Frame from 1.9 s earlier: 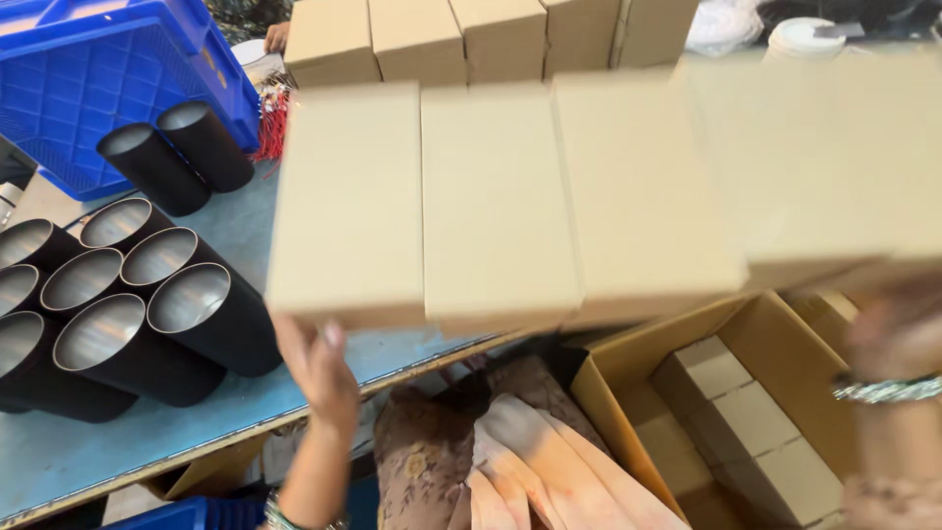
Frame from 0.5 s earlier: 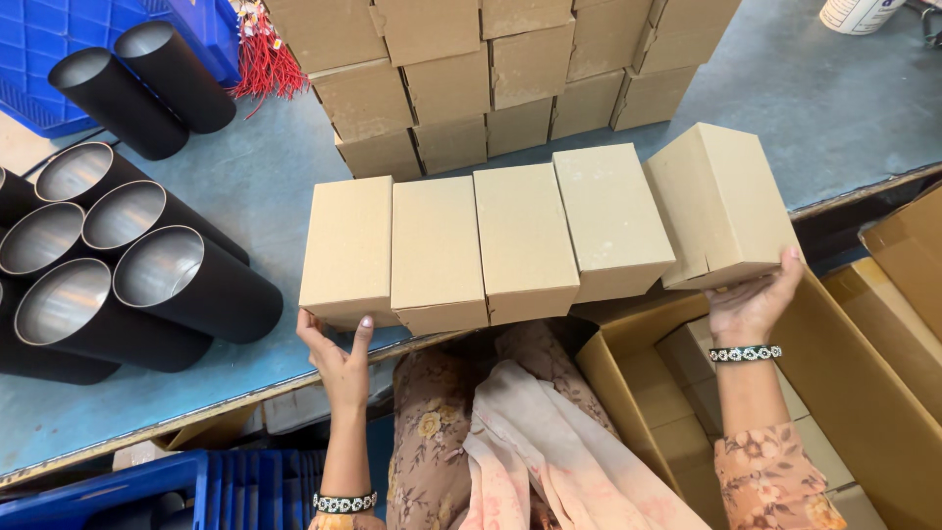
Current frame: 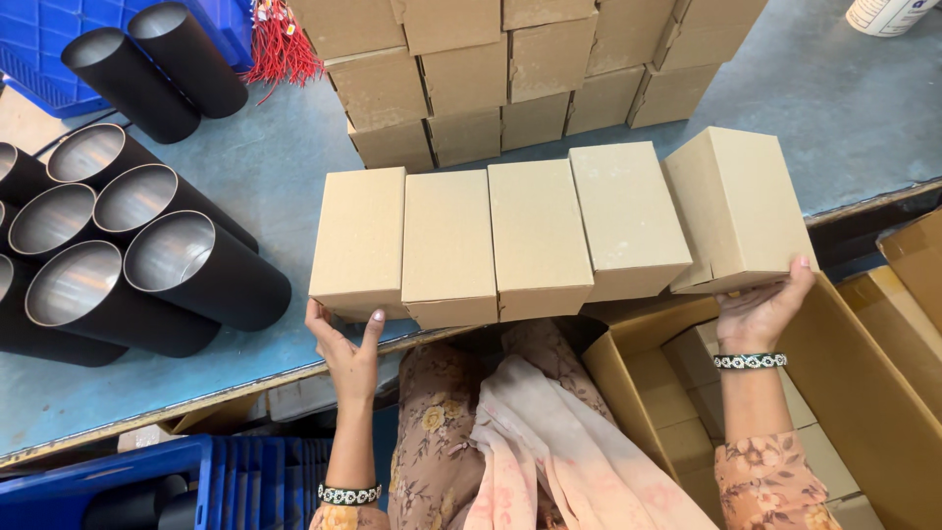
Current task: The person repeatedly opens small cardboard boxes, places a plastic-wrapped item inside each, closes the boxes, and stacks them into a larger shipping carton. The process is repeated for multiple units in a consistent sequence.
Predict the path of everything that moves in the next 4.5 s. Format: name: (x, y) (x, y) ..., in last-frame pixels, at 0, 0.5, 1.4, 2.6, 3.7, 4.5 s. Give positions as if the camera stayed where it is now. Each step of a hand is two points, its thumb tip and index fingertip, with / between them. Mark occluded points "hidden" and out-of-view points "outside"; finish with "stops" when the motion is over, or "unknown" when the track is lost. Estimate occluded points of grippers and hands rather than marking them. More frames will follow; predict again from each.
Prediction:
small cardboard box: (359, 241) (362, 241) (351, 237) (750, 332) (647, 348) (656, 356)
small cardboard box: (449, 247) (449, 247) (443, 236) (816, 426) (697, 349) (825, 414)
small cardboard box: (539, 237) (539, 237) (529, 229) outside (681, 452) (666, 442)
small cardboard box: (629, 218) (629, 218) (620, 228) outside (727, 523) (727, 523)
small cardboard box: (739, 208) (738, 204) (771, 180) stops
left hand: (378, 312)/(314, 294) (545, 373)/(537, 333) (315, 296)/(326, 286) (743, 290)/(709, 290) (692, 418)/(738, 423) (647, 366)/(657, 342)
right hand: (805, 260)/(773, 237) (800, 253)/(779, 239) (701, 273)/(675, 247) outside (689, 461)/(741, 397) (786, 466)/(925, 448)

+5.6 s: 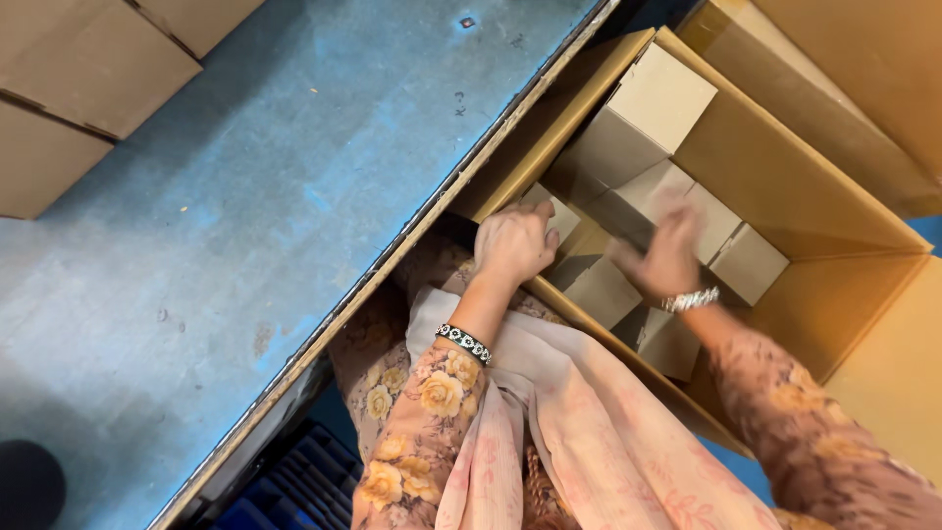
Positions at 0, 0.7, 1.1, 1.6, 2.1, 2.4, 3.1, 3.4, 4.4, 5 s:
small cardboard box: (548, 216) (558, 219) (561, 221) (566, 218) (528, 220) (536, 229) (571, 205) (573, 214) (578, 194) (578, 194)
small cardboard box: (599, 291) (594, 289) (571, 263) (583, 267) (633, 290) (665, 282) (663, 286) (611, 280) (581, 247) (542, 238)
left hand: (553, 233)/(546, 217) (554, 234)/(548, 219) (555, 236)/(549, 218) (558, 234)/(553, 216) (552, 261)/(587, 230) (543, 257)/(578, 238) (543, 246)/(558, 232) (553, 238)/(556, 223) (537, 235)/(546, 215) (532, 241)/(543, 212)
right hand: (612, 252)/(646, 200) (582, 322)/(607, 250) (557, 297)/(591, 224) (582, 299)/(586, 229) (635, 343)/(623, 257) (651, 340)/(635, 252) (644, 336)/(633, 252) (604, 316)/(622, 241) (579, 225)/(609, 162) (518, 243)/(527, 205)

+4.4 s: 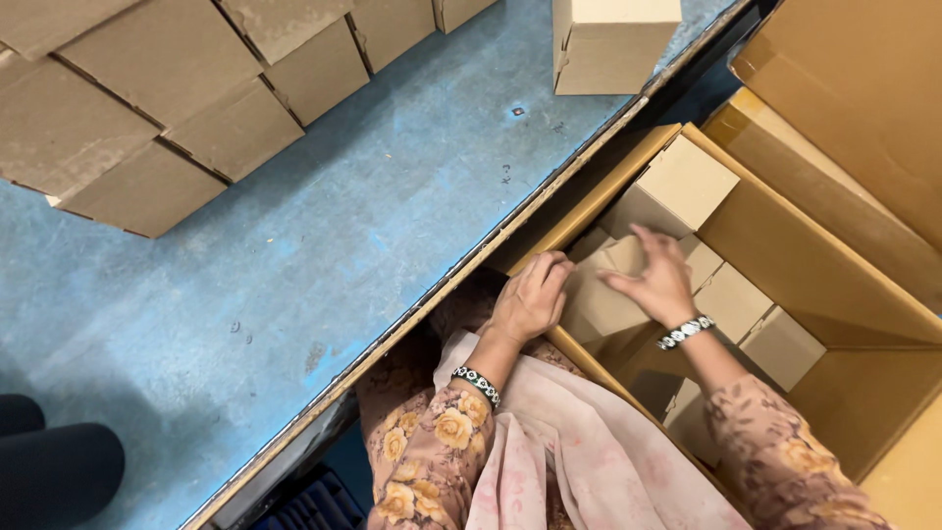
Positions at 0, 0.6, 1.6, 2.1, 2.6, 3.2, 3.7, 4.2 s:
small cardboard box: (677, 188) (677, 188) (677, 188) (677, 188) (677, 188) (677, 188) (668, 222) (686, 336)
small cardboard box: (601, 299) (566, 288) stops
small cardboard box: (692, 415) (692, 415) (686, 409) (675, 398) (637, 294) stops
right hand: (599, 282)/(629, 228) (540, 298)/(551, 263) (631, 387)/(648, 341) (667, 455)/(664, 381) (625, 335)/(656, 271) (695, 206)/(738, 175) (665, 259)/(721, 176) (665, 372)/(694, 300)

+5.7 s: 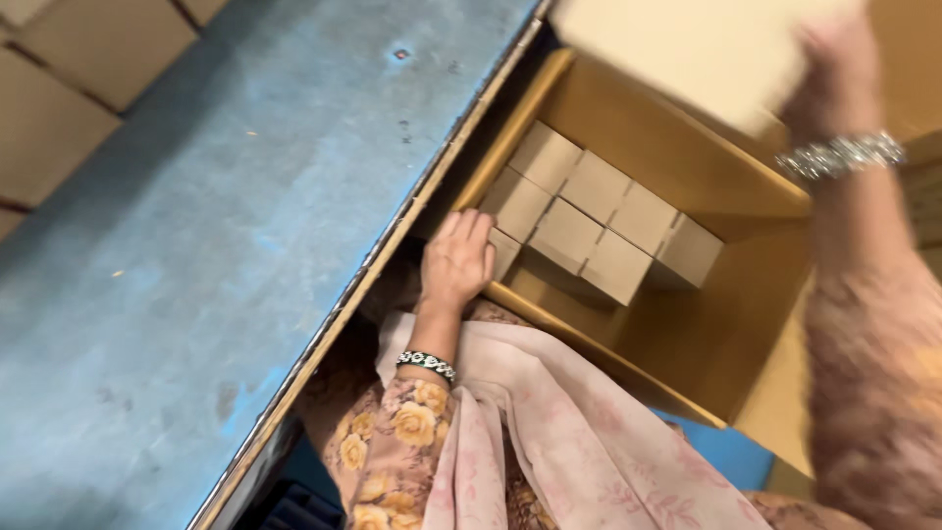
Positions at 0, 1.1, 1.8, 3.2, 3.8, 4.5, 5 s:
small cardboard box: hidden (698, 277) (669, 276) hidden hidden (681, 283) (681, 283)
row of three cardboard boxes: hidden hidden hidden hidden outside (478, 149) (781, 254)
left hand: (488, 239)/(490, 223) (503, 229)/(505, 216) (505, 234)/(506, 219) (123, 359)/(117, 316) outside unknown

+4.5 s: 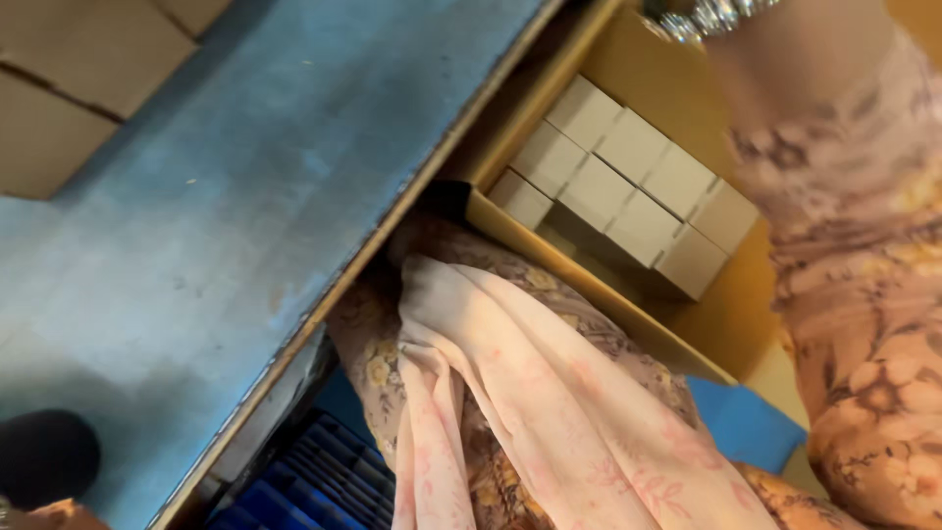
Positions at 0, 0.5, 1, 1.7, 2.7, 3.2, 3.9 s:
row of three cardboard boxes: (504, 121) (797, 238) (673, 288) (676, 290) (628, 314) (614, 280) hidden

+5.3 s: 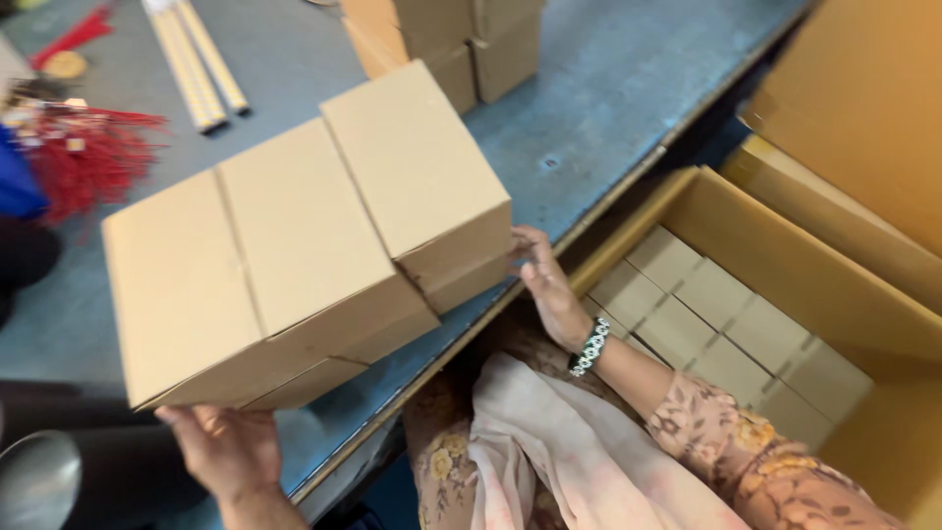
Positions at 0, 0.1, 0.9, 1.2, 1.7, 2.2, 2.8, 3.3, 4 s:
block of six cardboard boxes: (309, 243) (318, 251) (830, 258) (853, 356) (753, 296) (750, 291) (747, 289) (755, 290) (729, 265)
left hand: (159, 419)/(191, 358) (165, 415)/(200, 356) (451, 270)/(496, 234) (719, 204)/(689, 228) (698, 181)/(660, 206) (724, 218)/(708, 180) (773, 265)/(765, 218) (679, 321)/(674, 273) (479, 160)/(470, 119)
right hand: (527, 270)/(509, 231) (532, 269)/(512, 231) outside outside (908, 334)/(816, 340) (901, 328)/(819, 333) (885, 335)/(824, 338) (722, 368)/(721, 323) (704, 176)/(682, 151)

